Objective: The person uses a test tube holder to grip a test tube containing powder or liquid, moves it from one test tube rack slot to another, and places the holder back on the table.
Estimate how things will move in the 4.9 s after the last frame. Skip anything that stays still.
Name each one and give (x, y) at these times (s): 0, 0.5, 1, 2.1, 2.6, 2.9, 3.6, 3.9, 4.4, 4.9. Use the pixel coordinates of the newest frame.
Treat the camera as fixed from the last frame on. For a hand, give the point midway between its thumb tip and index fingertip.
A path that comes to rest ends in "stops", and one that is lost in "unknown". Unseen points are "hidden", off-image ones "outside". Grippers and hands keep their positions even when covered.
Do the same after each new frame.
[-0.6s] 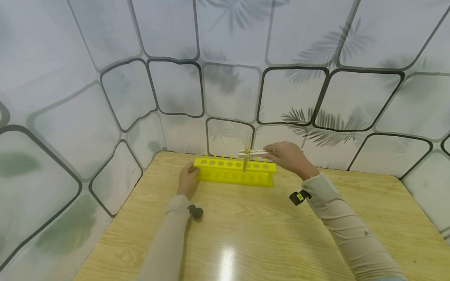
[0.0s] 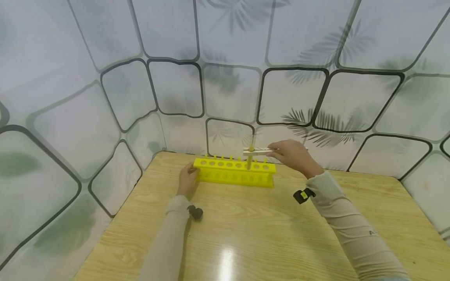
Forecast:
wooden test tube holder: (262, 151) (265, 149) (270, 148) (278, 147) (278, 149) (278, 151) (277, 154) (276, 157) (276, 162) (276, 164)
glass test tube with yellowish contents: (250, 153) (254, 151) (260, 149) (268, 149) (269, 150) (268, 152) (268, 155) (267, 158) (266, 162) (266, 165)
right hand: (267, 152) (271, 150) (276, 148) (284, 148) (284, 150) (283, 152) (282, 155) (281, 158) (280, 163) (279, 166)

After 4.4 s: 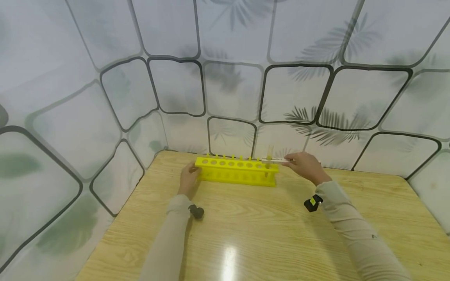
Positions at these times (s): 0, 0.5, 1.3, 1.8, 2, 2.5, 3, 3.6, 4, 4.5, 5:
wooden test tube holder: (278, 161) (278, 164) (278, 165) (278, 165) (278, 165) (278, 165) (278, 164) (279, 161) (279, 157) (280, 153) (281, 152)

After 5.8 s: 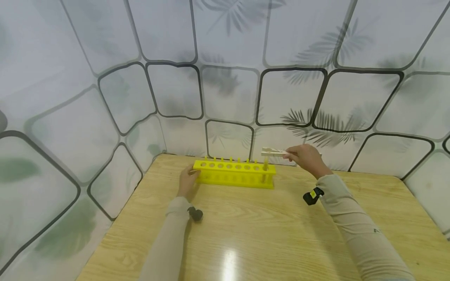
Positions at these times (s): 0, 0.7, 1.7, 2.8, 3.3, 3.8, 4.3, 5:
wooden test tube holder: (278, 152) (278, 150) (286, 150) (314, 159) (330, 166) (342, 178) (350, 189) (357, 202)
right hand: (284, 157) (284, 153) (292, 151) (319, 161) (333, 169) (344, 181) (351, 193) (359, 206)

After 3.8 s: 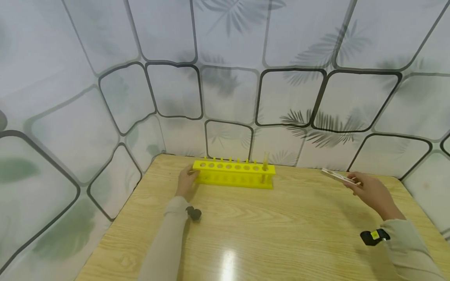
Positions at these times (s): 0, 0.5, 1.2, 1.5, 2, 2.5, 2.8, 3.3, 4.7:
wooden test tube holder: (341, 178) (349, 189) (356, 202) (357, 206) (358, 210) stops
right hand: (343, 181) (350, 193) (358, 206) (360, 209) (361, 213) (361, 215) (361, 216) (361, 216) (353, 202)

